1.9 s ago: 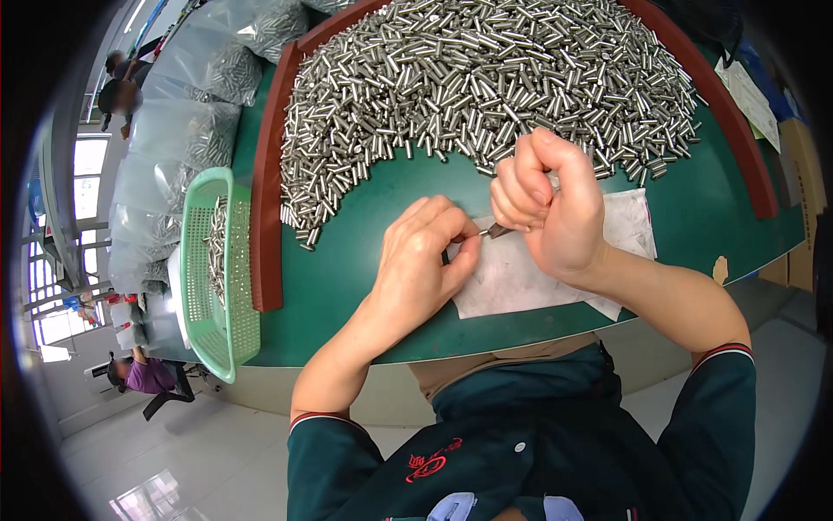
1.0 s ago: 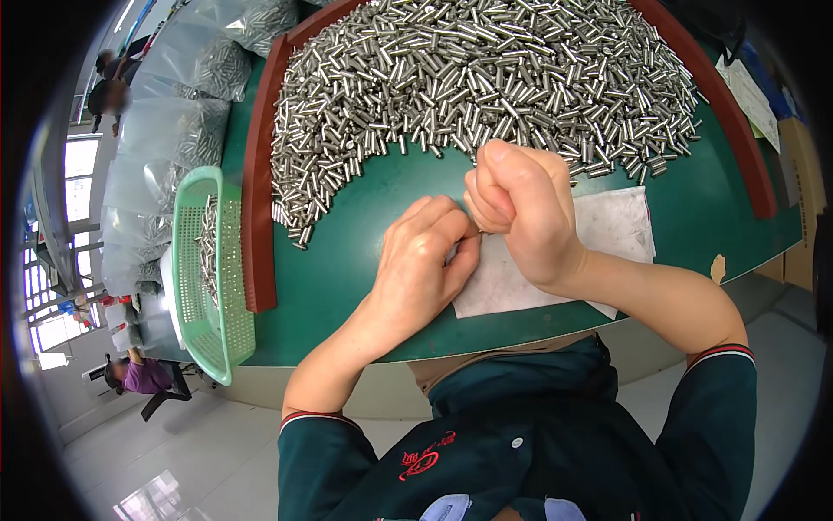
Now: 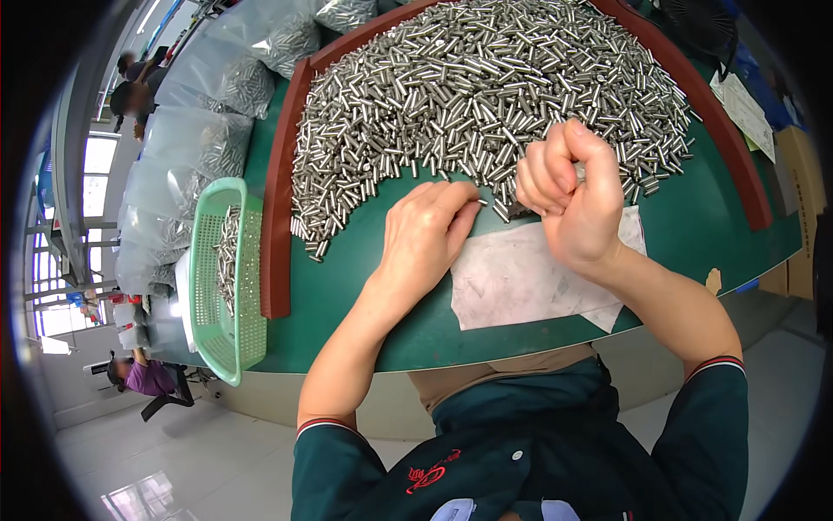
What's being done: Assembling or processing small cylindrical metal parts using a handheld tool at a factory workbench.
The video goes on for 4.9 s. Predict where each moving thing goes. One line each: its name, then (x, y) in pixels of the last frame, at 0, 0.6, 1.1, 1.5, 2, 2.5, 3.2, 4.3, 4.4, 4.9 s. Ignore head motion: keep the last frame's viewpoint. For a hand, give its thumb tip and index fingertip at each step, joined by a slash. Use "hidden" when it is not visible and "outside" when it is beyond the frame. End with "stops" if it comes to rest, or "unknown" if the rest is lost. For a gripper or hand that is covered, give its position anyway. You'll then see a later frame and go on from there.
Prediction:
metal scraping tool with wrapped handle: (518, 210) (502, 242) (514, 227) (523, 216) (536, 200) (533, 192) (511, 241) hidden hidden (507, 247)
small steel cylinder: (482, 202) (485, 247) (486, 249) (486, 249) (466, 230) hidden hidden hidden hidden hidden
small steel cylinder: hidden hidden hidden hidden (500, 213) (500, 213) (489, 249) (487, 248) (489, 248) (456, 204)
left hand: (468, 209)/(467, 199) (469, 256)/(461, 255) (469, 257)/(461, 259) (471, 257)/(462, 259) (458, 234)/(457, 229) (505, 220)/(473, 218) (469, 256)/(465, 256) (472, 255)/(465, 254) (470, 255)/(463, 254) (445, 206)/(448, 203)
right hand: (565, 124)/(570, 183) (539, 149)/(547, 211) unknown

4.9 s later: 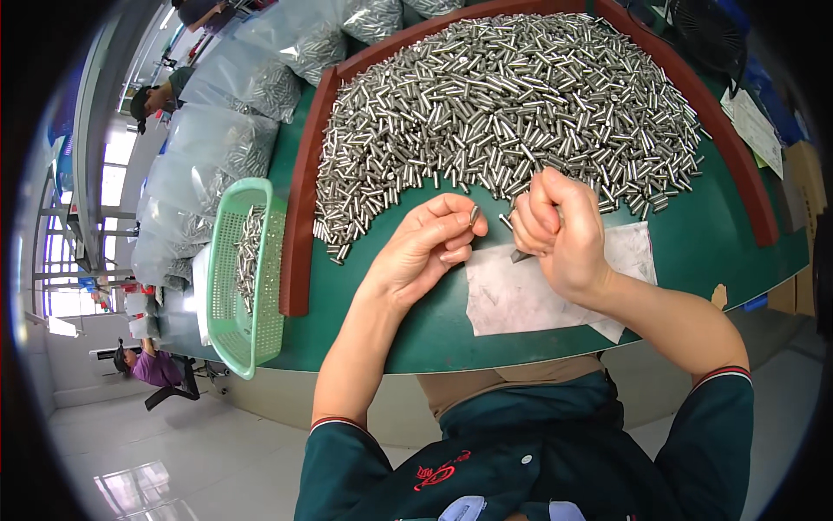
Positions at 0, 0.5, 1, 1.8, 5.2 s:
small steel cylinder: (505, 221) (505, 221) (498, 236) (504, 261) (506, 263)
left hand: (463, 215)/(466, 212) (461, 208)/(471, 207) (479, 237)/(478, 225) (483, 267)/(478, 267) (485, 271)/(480, 273)

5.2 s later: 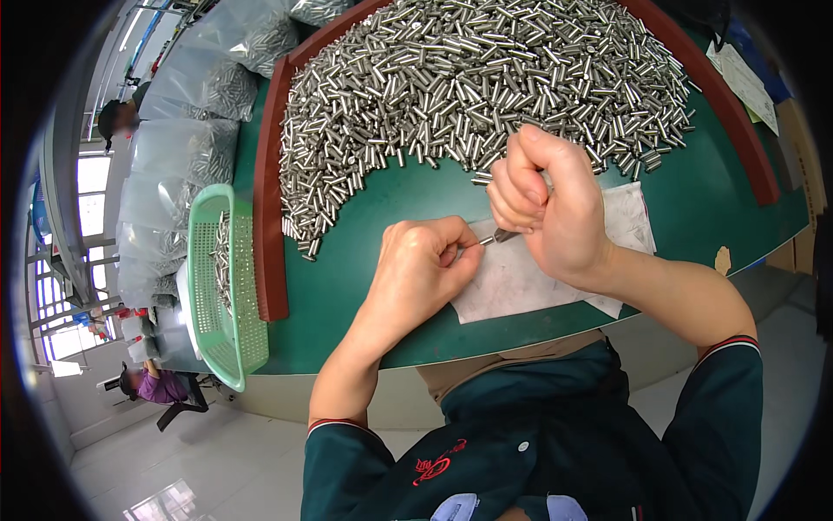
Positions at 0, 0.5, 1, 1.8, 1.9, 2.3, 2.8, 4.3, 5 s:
metal scraping tool with wrapped handle: (505, 234) (502, 238) (498, 238) (522, 180) (523, 180) (517, 199) (498, 225) stops
small steel cylinder: hidden hidden hidden (495, 195) (495, 195) (482, 193) (481, 228) (447, 190) hidden
left hand: (465, 251)/(460, 253) (464, 251)/(459, 254) (468, 252)/(460, 257) (451, 198)/(450, 193) (472, 201)/(468, 196) (471, 200)/(469, 191) (468, 237)/(458, 238) (445, 198)/(443, 206) (426, 163)/(434, 190)
right hand: (521, 132)/(541, 194) (515, 136)/(535, 199) (508, 147)/(531, 212) (579, 73)/(591, 140) (579, 71)/(592, 138) (560, 88)/(576, 156) (523, 134)/(542, 192) (505, 140)/(530, 196) (514, 127)/(536, 184)

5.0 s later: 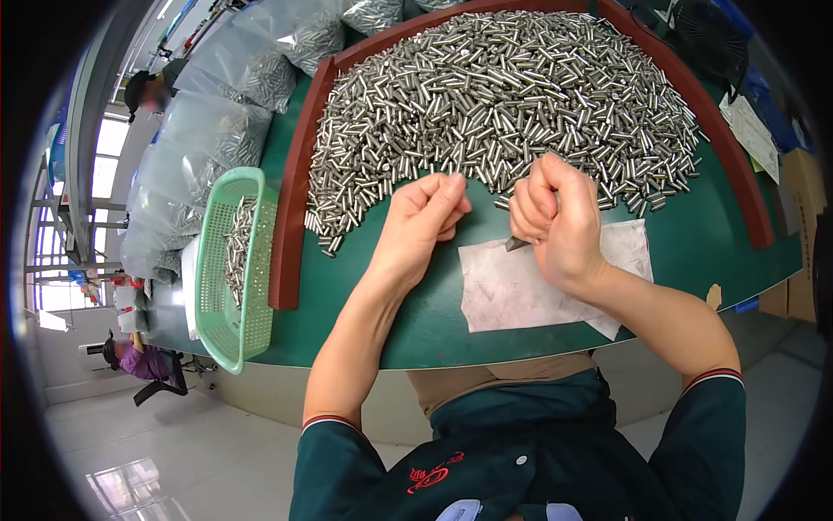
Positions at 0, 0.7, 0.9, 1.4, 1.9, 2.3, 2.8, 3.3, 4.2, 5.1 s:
metal scraping tool with wrapped handle: (515, 244) (514, 240) (513, 242) (509, 245) (510, 245) (511, 245) (551, 207) hidden hidden hidden
small steel cylinder: hidden (497, 247) (497, 247) (495, 249) (496, 247) (464, 200) hidden hidden hidden hidden
small steel cylinder: hidden hidden hidden hidden hidden hidden (507, 200) (503, 204) (504, 252) (504, 254)
left hand: (459, 180)/(461, 206) (482, 251)/(474, 253) (482, 251)/(474, 253) (480, 254)/(473, 256) (481, 253)/(474, 254) (457, 200)/(464, 208) (479, 202)/(480, 205) (494, 210)/(489, 204) (492, 257)/(481, 256) (495, 258)/(483, 260)
right hand: (543, 159)/(555, 211) (551, 156)/(557, 214) (546, 167)/(556, 219) (540, 164)/(547, 220) (524, 175)/(533, 229) (534, 174)/(544, 228) (601, 128)/(602, 178) unknown

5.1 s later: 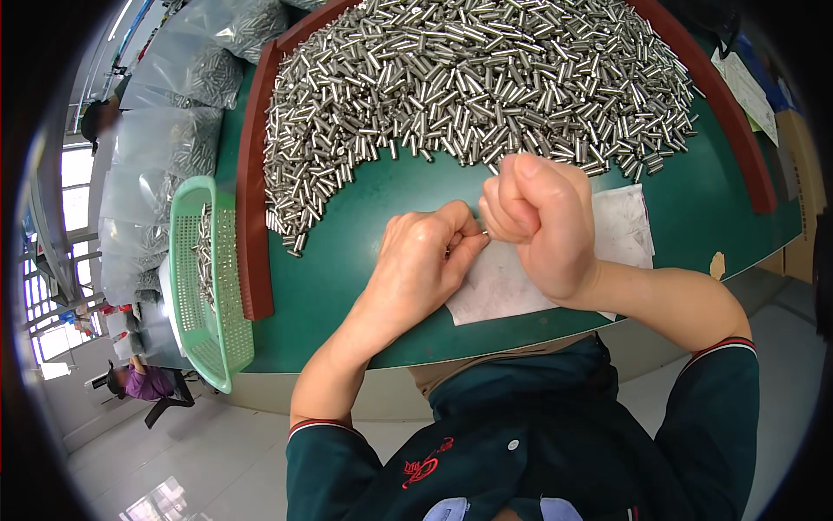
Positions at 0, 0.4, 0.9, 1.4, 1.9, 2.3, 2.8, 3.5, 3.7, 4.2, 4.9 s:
metal scraping tool with wrapped handle: hidden (502, 224) (499, 228) (535, 193) (235, 299) (231, 410) (235, 429) (252, 438) (258, 443) (262, 442) (271, 441)
small steel cylinder: (485, 234) (459, 203) (420, 175) (411, 168) (248, 347) (240, 432) (235, 449) (246, 457) (246, 460) (248, 455) hidden
handful of small steel cylinders: hidden (412, 213) (405, 210) (396, 211) (266, 368) (264, 444) hidden hidden hidden hidden (305, 447)
left hand: (475, 239)/(462, 242) (457, 206)/(446, 213) (409, 172)/(416, 189) (395, 165)/(417, 180) (241, 339)/(259, 346) (240, 429)/(257, 432) (255, 451)/(260, 441) (251, 458)/(257, 452) (260, 454)/(262, 449) (270, 464)/(270, 448) (274, 442)/(277, 427)
right hand: (519, 162)/(538, 221) (533, 132)/(552, 182) (533, 132)/(553, 188) (450, 197)/(451, 176) (236, 344)/(248, 330) (232, 429)/(241, 421) (228, 441)/(233, 438) (239, 452)/(245, 446) (239, 452)/(249, 449) (243, 450)/(251, 444) (275, 458)/(274, 443)

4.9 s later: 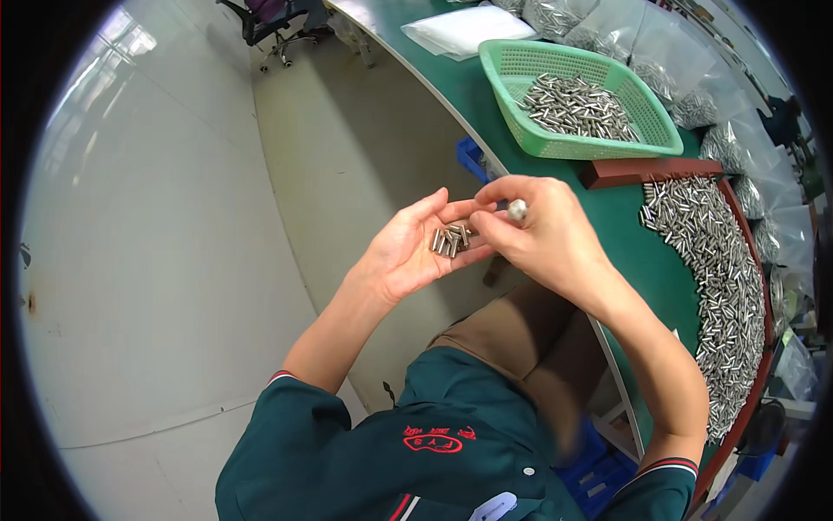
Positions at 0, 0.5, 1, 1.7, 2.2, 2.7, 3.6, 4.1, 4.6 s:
metal scraping tool with wrapped handle: (517, 212) (767, 404) (732, 441) (743, 412) (719, 410) (705, 408) (702, 402) (702, 402) (708, 407)
handful of small steel cylinders: (450, 240) (524, 105) hidden hidden hidden hidden hidden hidden hidden
small steel cylinder: hidden hidden hidden hidden (672, 380) (666, 379) (676, 365) (673, 358) hidden
left hand: (432, 188)/(482, 202) (535, 64)/(550, 71) (673, 184)/(674, 174) (681, 367)/(681, 355) (670, 370)/(671, 368) (661, 371)/(666, 372) (673, 366)/(676, 362) (676, 354)/(673, 357) (685, 346)/(691, 348)
right hand: (484, 214)/(485, 205) (792, 397)/(787, 372) (756, 446)/(742, 440) (767, 416)/(751, 417) (743, 411)/(723, 417) (723, 403)/(704, 414) (720, 393)/(702, 410) (722, 393)/(704, 410) (728, 402)/(712, 416)

